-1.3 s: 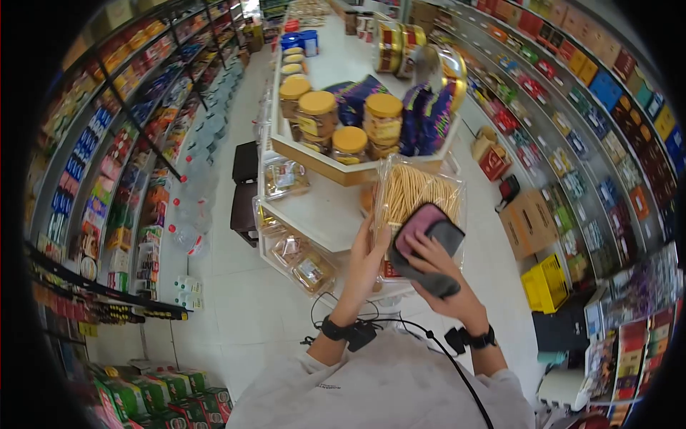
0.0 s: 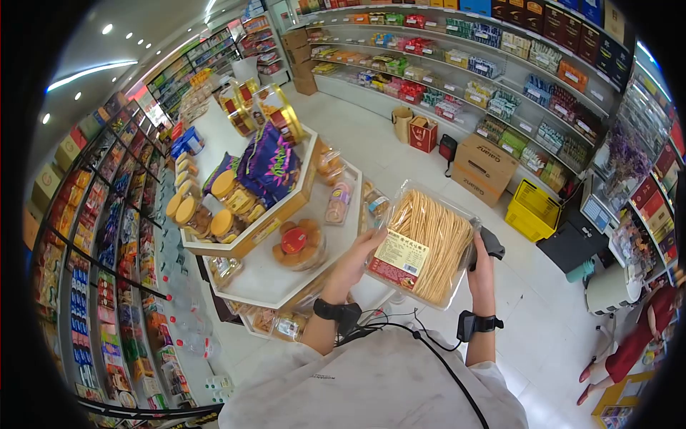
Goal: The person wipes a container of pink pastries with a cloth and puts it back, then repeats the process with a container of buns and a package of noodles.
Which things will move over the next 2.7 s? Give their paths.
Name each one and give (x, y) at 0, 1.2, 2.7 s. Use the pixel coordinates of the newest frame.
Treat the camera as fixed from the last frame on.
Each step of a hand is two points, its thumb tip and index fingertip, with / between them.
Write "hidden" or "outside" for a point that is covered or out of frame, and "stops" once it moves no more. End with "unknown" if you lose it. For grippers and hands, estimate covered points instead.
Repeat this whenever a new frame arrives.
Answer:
clear plastic package of noodles: (421, 245) (362, 276) (374, 283)
gray and pink cleaning cloth: (489, 245) (417, 323) (393, 289)
left hand: (384, 233)/(393, 232) (349, 286)/(353, 286) (309, 299)/(319, 302)
right hand: (478, 236)/(473, 229) (433, 302)/(422, 304) (377, 286)/(380, 290)

